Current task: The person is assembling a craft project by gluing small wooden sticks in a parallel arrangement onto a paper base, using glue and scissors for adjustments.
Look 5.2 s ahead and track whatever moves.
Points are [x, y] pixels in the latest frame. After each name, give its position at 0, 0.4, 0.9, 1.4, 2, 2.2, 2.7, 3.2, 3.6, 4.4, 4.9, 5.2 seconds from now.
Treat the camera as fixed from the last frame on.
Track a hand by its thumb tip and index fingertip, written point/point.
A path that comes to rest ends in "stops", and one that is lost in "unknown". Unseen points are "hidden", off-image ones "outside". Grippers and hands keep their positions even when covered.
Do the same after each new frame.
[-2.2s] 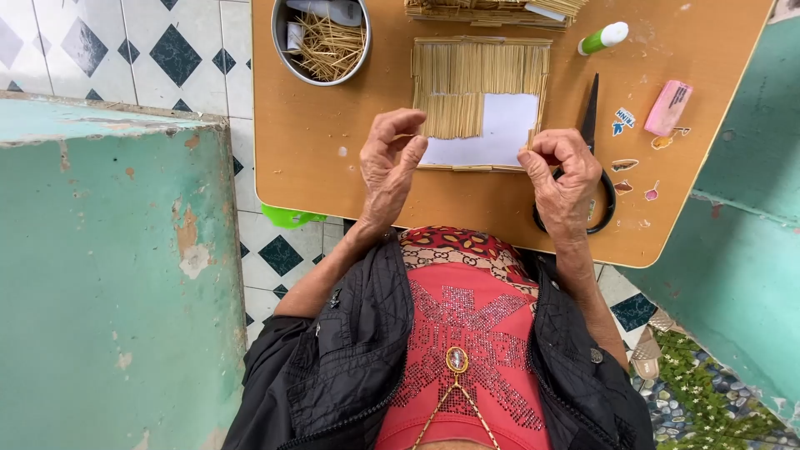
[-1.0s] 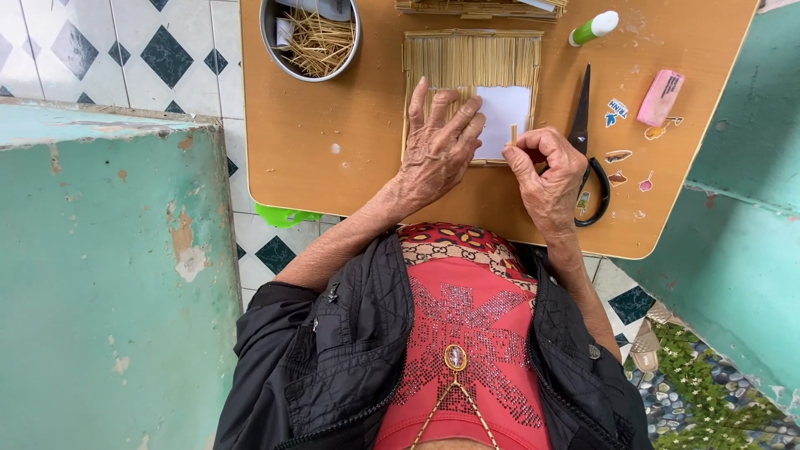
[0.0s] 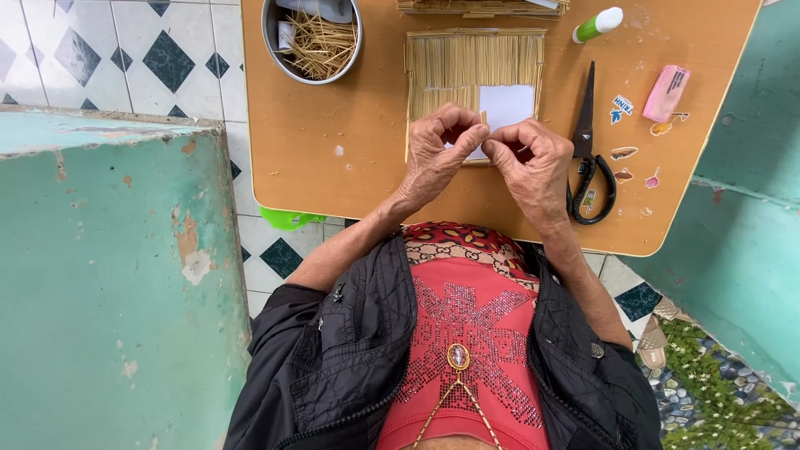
small bunch of thin wooden sticks: [484, 124] [482, 133] hidden hidden hidden hidden hidden hidden hidden hidden [468, 114] [474, 117]
left hand: [490, 126]/[485, 133] [479, 120]/[481, 131] [458, 103]/[452, 115] [459, 107]/[460, 114] [460, 108]/[461, 115] [460, 108]/[461, 113] [462, 109]/[460, 116] [461, 112]/[460, 118] [457, 113]/[456, 120] [458, 112]/[455, 120] [469, 105]/[466, 114] [472, 108]/[471, 120]
right hand: [480, 138]/[489, 143] [483, 136]/[492, 151] [483, 123]/[492, 128] [483, 119]/[494, 129] [493, 110]/[491, 120] [492, 110]/[483, 109] [488, 109]/[482, 107] [486, 121]/[488, 105] [472, 120]/[478, 100] [475, 121]/[476, 99] [462, 119]/[470, 118] [465, 118]/[476, 126]

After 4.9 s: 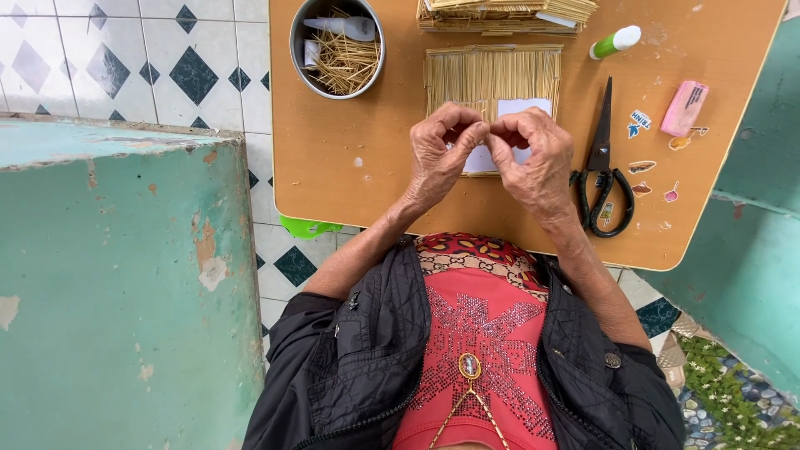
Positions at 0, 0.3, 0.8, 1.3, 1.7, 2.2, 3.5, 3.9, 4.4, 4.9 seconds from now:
small bunch of thin wooden sticks: [488, 127] [493, 130] [496, 131] [501, 127] hidden hidden [471, 122] stops
left hand: [488, 119]/[485, 127] [492, 121]/[490, 133] [494, 123]/[496, 133] [499, 126]/[499, 139] [498, 125]/[496, 135] [477, 120]/[474, 129] stops
right hand: [481, 132]/[489, 131] [484, 131]/[495, 139] [491, 134]/[494, 145] [498, 140]/[503, 154] [505, 143]/[513, 158] [508, 133]/[521, 148] [520, 119]/[509, 122] [512, 121]/[504, 124] stops

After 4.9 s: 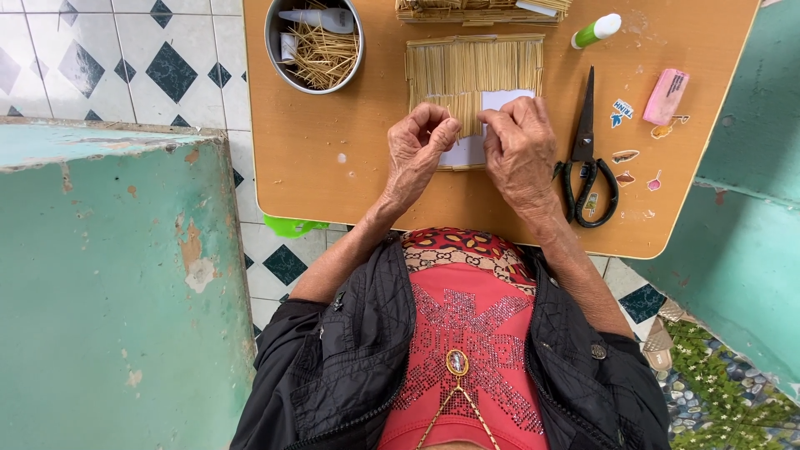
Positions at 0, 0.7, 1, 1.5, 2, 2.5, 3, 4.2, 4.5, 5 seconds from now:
small bunch of thin wooden sticks: [452, 117] [451, 119] [453, 120] [471, 124] [475, 128] [453, 116] stops
left hand: [458, 114]/[456, 124] [453, 116]/[454, 124] [458, 117]/[456, 126] [469, 119]/[470, 127] [472, 121]/[478, 127] [454, 115]/[459, 119] stops
right hand: [494, 117]/[482, 120] [496, 115]/[483, 113] [494, 126]/[484, 125] [468, 129]/[477, 136] [480, 136]/[487, 150] [484, 122]/[501, 141] [478, 122]/[498, 137] [494, 119]/[486, 119] [493, 118]/[482, 118] [489, 115]/[479, 104]

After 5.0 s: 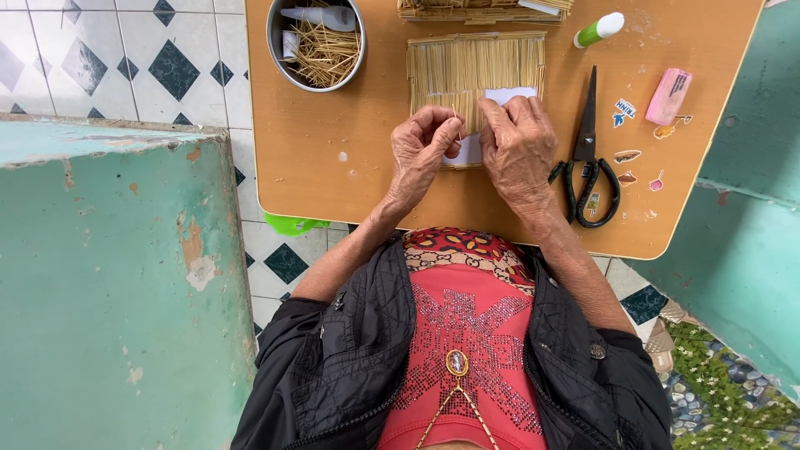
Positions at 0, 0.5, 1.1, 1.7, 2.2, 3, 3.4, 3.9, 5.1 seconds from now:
left hand: [458, 117]/[462, 119] [458, 118]/[461, 118] [470, 120]/[470, 118] [464, 117]/[469, 115] [461, 119]/[467, 117] [463, 116]/[468, 115] [463, 117]/[468, 115] [463, 117]/[468, 115] [425, 120]/[429, 117]
right hand: [491, 113]/[481, 102] [494, 122]/[483, 117] [472, 137]/[477, 140] [488, 124]/[503, 138] [490, 126]/[500, 136] [498, 113]/[490, 115] [499, 116]/[488, 118] [497, 117]/[486, 111] [490, 133]/[485, 124]

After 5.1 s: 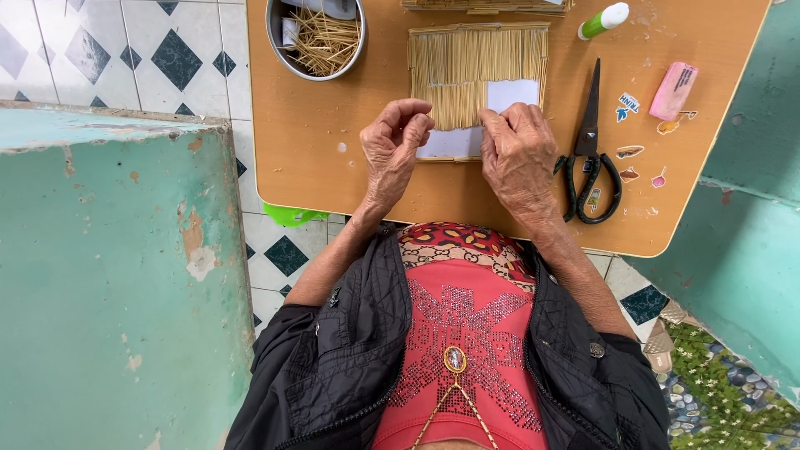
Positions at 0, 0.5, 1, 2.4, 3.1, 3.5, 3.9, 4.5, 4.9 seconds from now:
green and white glue stick: [602, 21] [602, 21] [602, 21] [602, 21] [602, 20] [624, 43] [537, 107] [512, 92] [499, 102]
left hand: [424, 111]/[428, 107] [448, 120]/[447, 89] [466, 121]/[484, 98] [392, 125]/[398, 113] [405, 130]/[411, 120] [423, 127]/[427, 114] [461, 123]/[472, 111] [460, 128]/[480, 106] [489, 127]/[487, 110]
right hand: [490, 125]/[485, 116] [490, 122]/[482, 116] [538, 118]/[533, 103] [578, 47]/[642, 9] [579, 24]/[596, 21] [611, 40]/[618, 31] [530, 110]/[547, 96] [495, 91]/[509, 81] [510, 115]/[519, 99]

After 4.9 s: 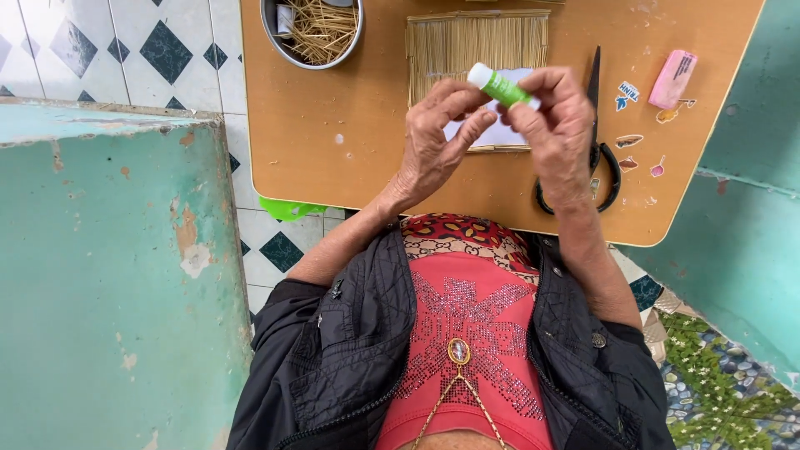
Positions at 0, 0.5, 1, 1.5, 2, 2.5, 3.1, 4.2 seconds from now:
green and white glue stick: [502, 87] [511, 99] [507, 78] [508, 71] [510, 70] [518, 85] [508, 73] [491, 89]
left hand: [492, 114]/[490, 96] [493, 120]/[496, 105] [473, 121]/[478, 111] [473, 120]/[473, 115] [473, 121]/[473, 116] [474, 119]/[476, 112] [471, 120]/[471, 113] [482, 110]/[485, 91]
right hand: [514, 101]/[522, 85] [520, 111]/[532, 96] [496, 84]/[508, 64] [499, 79]/[509, 65] [502, 75]/[512, 63] [511, 88]/[520, 75] [500, 77]/[510, 66] [506, 98]/[512, 84]

